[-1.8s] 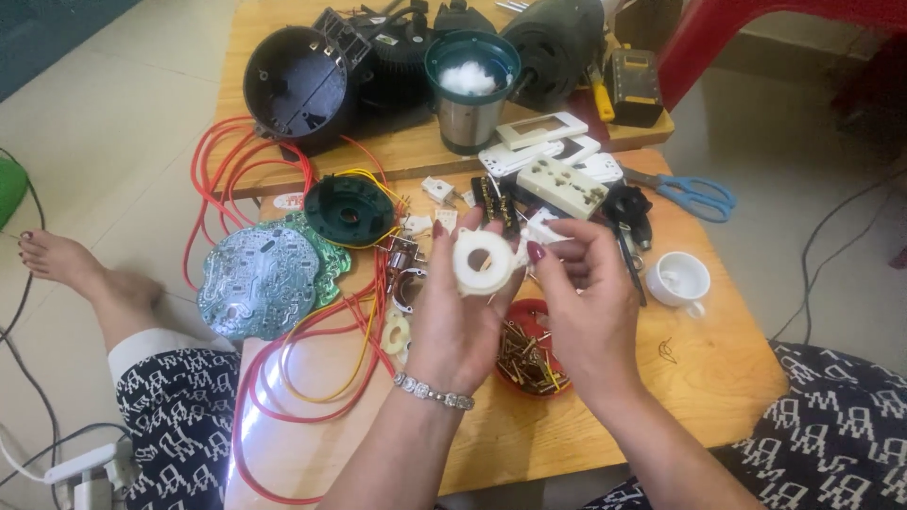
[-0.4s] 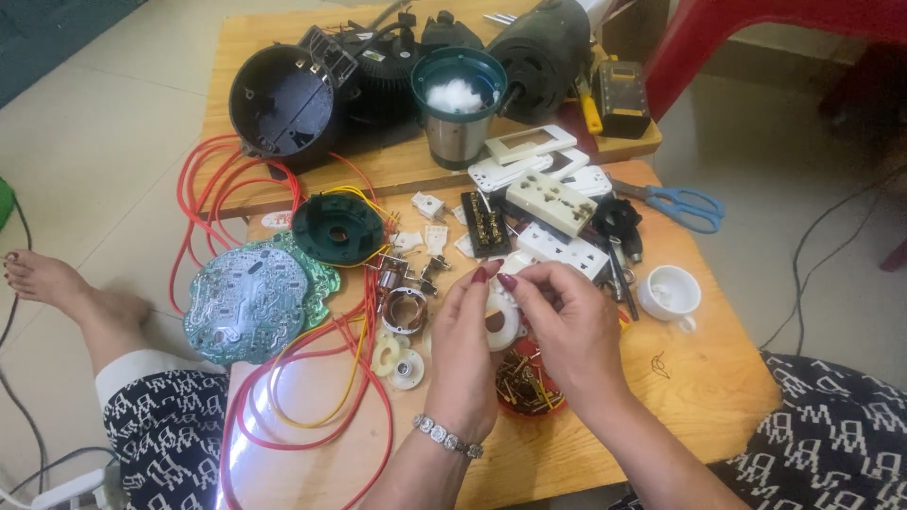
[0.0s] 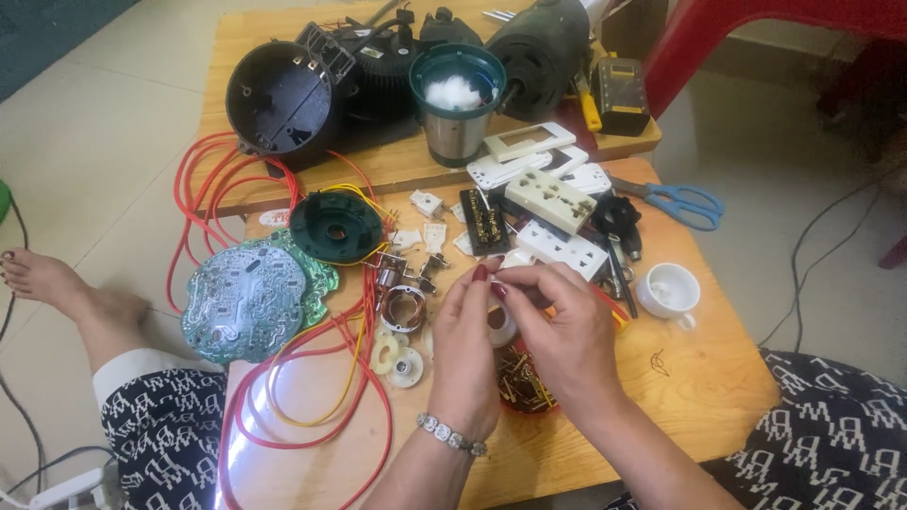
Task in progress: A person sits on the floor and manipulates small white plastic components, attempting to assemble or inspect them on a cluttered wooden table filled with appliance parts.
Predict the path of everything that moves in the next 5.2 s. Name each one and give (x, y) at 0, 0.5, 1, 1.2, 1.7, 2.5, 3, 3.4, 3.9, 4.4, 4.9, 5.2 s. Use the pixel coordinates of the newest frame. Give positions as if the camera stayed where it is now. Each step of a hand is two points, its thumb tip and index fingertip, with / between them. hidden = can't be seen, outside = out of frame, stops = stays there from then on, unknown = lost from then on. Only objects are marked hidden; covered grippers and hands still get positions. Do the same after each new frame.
white plastic ring: (499, 316) (487, 313) (502, 321) (499, 322) (495, 326) (495, 330) (491, 329) (484, 324) (469, 322) (443, 324) stops
small white cotton wad: hidden (496, 289) hidden hidden hidden (491, 297) (488, 301) (486, 304) (483, 307) (472, 323) (457, 340) (465, 335)
left hand: (479, 281)/(499, 260) (474, 281)/(483, 252) (488, 284)/(512, 264) (483, 280)/(501, 260) (478, 273)/(500, 270) (471, 294)/(496, 282) (470, 290)/(499, 279) (454, 283)/(483, 281) (446, 287)/(474, 275) (411, 295)/(426, 275) (401, 293)/(414, 269) (410, 290)/(426, 269)
right hand: (503, 294)/(498, 282) (519, 295)/(504, 287) (512, 301)/(509, 286) (513, 300)/(503, 282) (504, 306)/(496, 294) (511, 305)/(501, 298) (500, 309)/(496, 303) (505, 311)/(496, 299) (495, 325)/(482, 298) (486, 332)/(472, 312) (474, 348)/(466, 342) (478, 340)/(472, 334)

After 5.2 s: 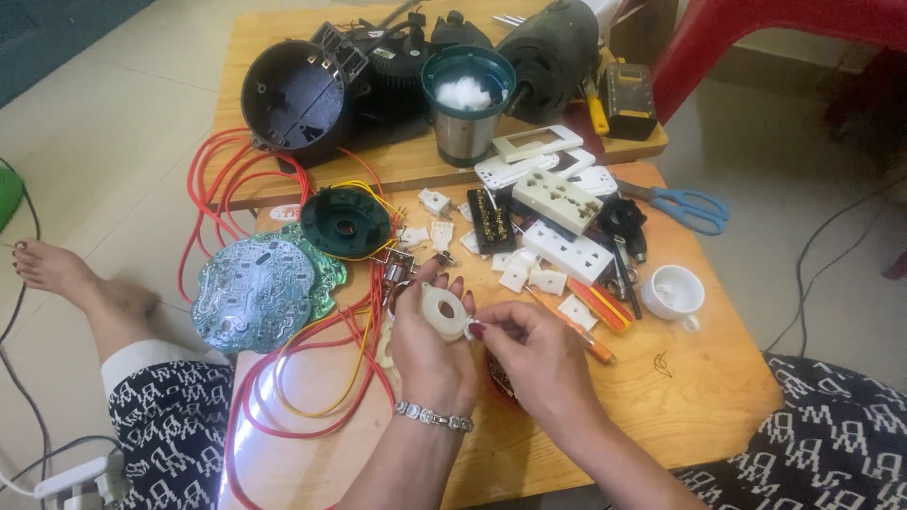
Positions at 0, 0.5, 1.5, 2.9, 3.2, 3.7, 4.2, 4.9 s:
white plastic ring: (445, 312) (447, 305) (455, 305) (479, 326) (484, 330) (481, 325) (481, 323) (457, 301)
left hand: (416, 283)/(432, 263) (406, 277)/(443, 263) (399, 276)/(463, 271) (460, 288)/(493, 281) (467, 291)/(498, 277) (464, 294)/(492, 275) (458, 291)/(488, 275) (428, 277)/(461, 254)
right hand: (482, 334)/(476, 328) (465, 346)/(454, 338) (474, 320)/(464, 321) (491, 303)/(485, 304) (499, 301)/(490, 295) (500, 305)/(494, 307) (499, 310)/(496, 305) (469, 336)/(460, 331)

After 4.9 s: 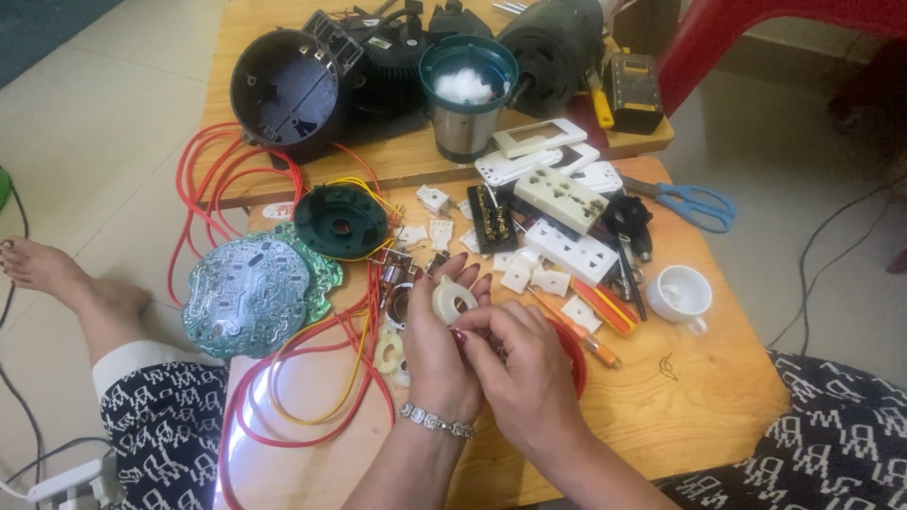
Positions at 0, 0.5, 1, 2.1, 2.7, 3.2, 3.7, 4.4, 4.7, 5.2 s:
white plastic ring: (455, 303) (480, 327) (454, 318) (460, 313) (459, 321) (467, 319) (480, 323) (469, 314) (471, 319) (490, 314)
small white cotton wad: hidden hidden hidden hidden (475, 346) hidden hidden (476, 312) hidden hidden
left hand: (425, 279)/(459, 254) (434, 292)/(483, 286) (431, 281)/(448, 270) (440, 287)/(469, 269) (437, 290)/(460, 272) (444, 287)/(470, 268) (457, 292)/(485, 274) (448, 289)/(483, 274) (454, 291)/(482, 274) (478, 287)/(508, 278)
right hand: (468, 341)/(458, 335) (490, 300)/(483, 302) (480, 337)/(474, 334) (480, 335)/(476, 332) (488, 339)/(483, 336) (489, 329)/(477, 328) (498, 322)/(498, 309) (487, 325)/(484, 327) (491, 330)/(485, 327) (499, 322)/(493, 326)

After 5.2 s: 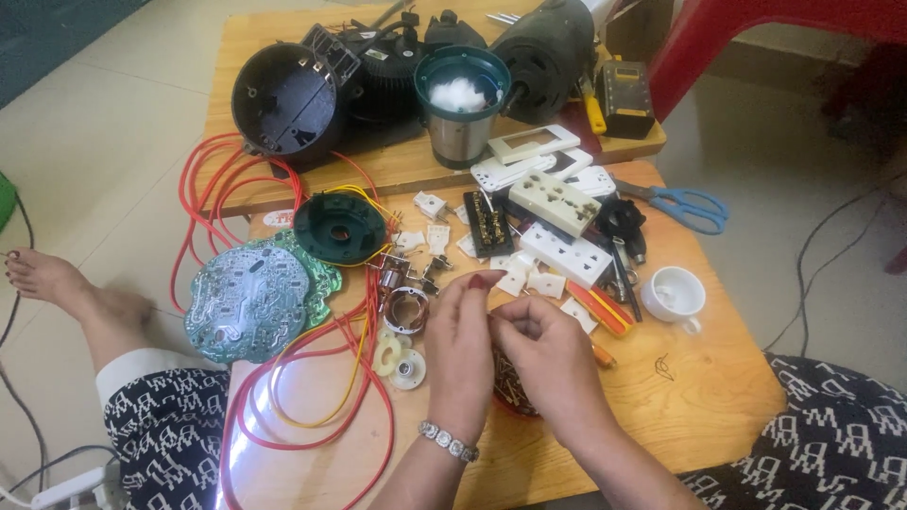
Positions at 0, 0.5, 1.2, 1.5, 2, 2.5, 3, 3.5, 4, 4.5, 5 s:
white plastic ring: (486, 316) (504, 311) (506, 306) (510, 303) (509, 313) (496, 320) (506, 313) (507, 313) (506, 336) (520, 345) (494, 320)
left hand: (473, 289)/(503, 280) (496, 280)/(499, 272) (489, 297)/(476, 258) (474, 284)/(501, 269) (496, 296)/(507, 288) (479, 296)/(480, 274) (481, 291)/(493, 275) (494, 302)/(501, 280) (502, 310)/(506, 288) (503, 314)/(525, 307) (468, 293)/(485, 273)
right hand: (495, 325)/(489, 328) (516, 307)/(511, 298) (525, 304)/(519, 298) (530, 301)/(522, 292) (525, 307)/(518, 301) (516, 315)/(508, 307) (528, 310)/(518, 304) (525, 308)/(519, 302) (520, 306)/(509, 300) (531, 294)/(527, 281) (513, 306)/(506, 296)

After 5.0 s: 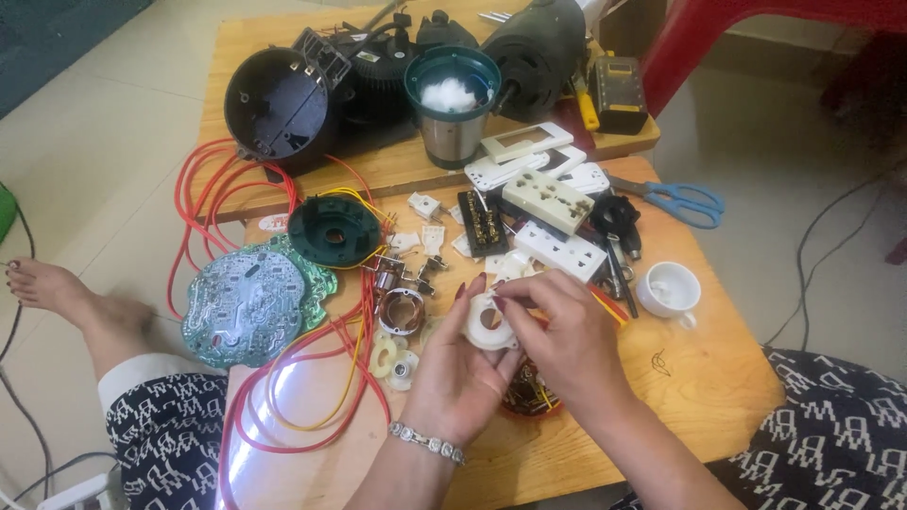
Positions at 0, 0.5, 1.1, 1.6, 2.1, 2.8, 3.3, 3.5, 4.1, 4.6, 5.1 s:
white plastic ring: (490, 322) (483, 323) (471, 323) (466, 308) (453, 309) (464, 311) (475, 314) (488, 321) (490, 333) (466, 315) (471, 315)
small white cotton wad: hidden hidden (478, 302) (471, 313) (464, 325) hidden hidden hidden hidden hidden hidden
left hand: (464, 296)/(481, 275) (439, 291)/(479, 276) (432, 294)/(464, 281) (442, 287)/(474, 276) (429, 281)/(446, 265) (445, 285)/(459, 267) (453, 282)/(479, 268) (462, 288)/(491, 275) (471, 294)/(502, 280) (437, 289)/(462, 272) (440, 286)/(470, 266)
right hand: (509, 308)/(501, 298) (499, 313)/(492, 298) (497, 318)/(489, 305) (474, 324)/(468, 319) (483, 335)/(480, 330) (484, 331)/(483, 324) (484, 322)/(479, 308) (502, 305)/(500, 298) (496, 314)/(495, 305) (489, 332)/(492, 328) (492, 321)/(492, 314)

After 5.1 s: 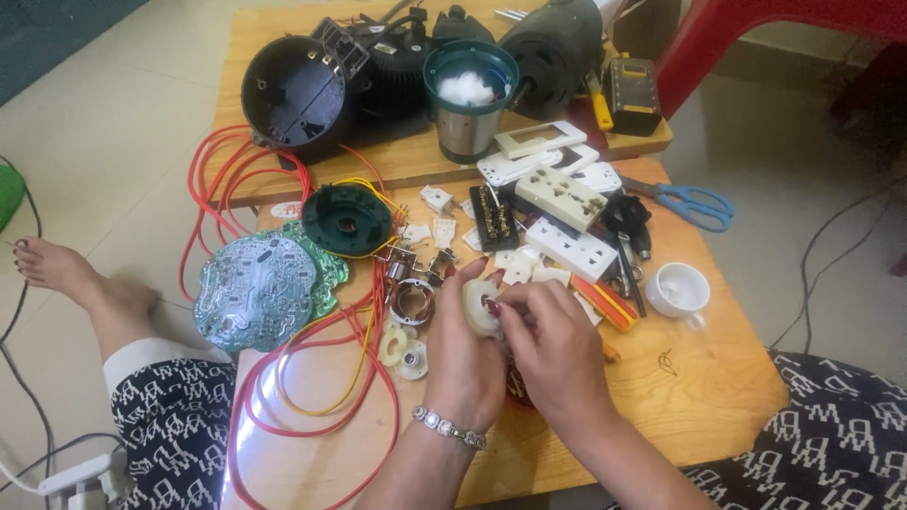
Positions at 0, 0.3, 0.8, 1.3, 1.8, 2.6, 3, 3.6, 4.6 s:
white plastic ring: (482, 306) (464, 305) (485, 304) (494, 295) (497, 293) (500, 298) (496, 318) (496, 348) (487, 328)
left hand: (452, 276)/(481, 258) (441, 275)/(465, 259) (470, 277)/(506, 278) (468, 268)/(498, 264) (477, 262)/(511, 246) (473, 273)/(506, 310) (497, 314)/(509, 296) (499, 323)/(509, 348) (487, 313)/(496, 315)
right hand: (503, 312)/(503, 306) (498, 330)/(479, 308) (501, 333)/(489, 324) (501, 322)/(487, 318) (508, 309)/(494, 302) (520, 305)/(511, 307) (513, 327)/(502, 330) (514, 352)/(502, 353) (508, 329)/(506, 319)

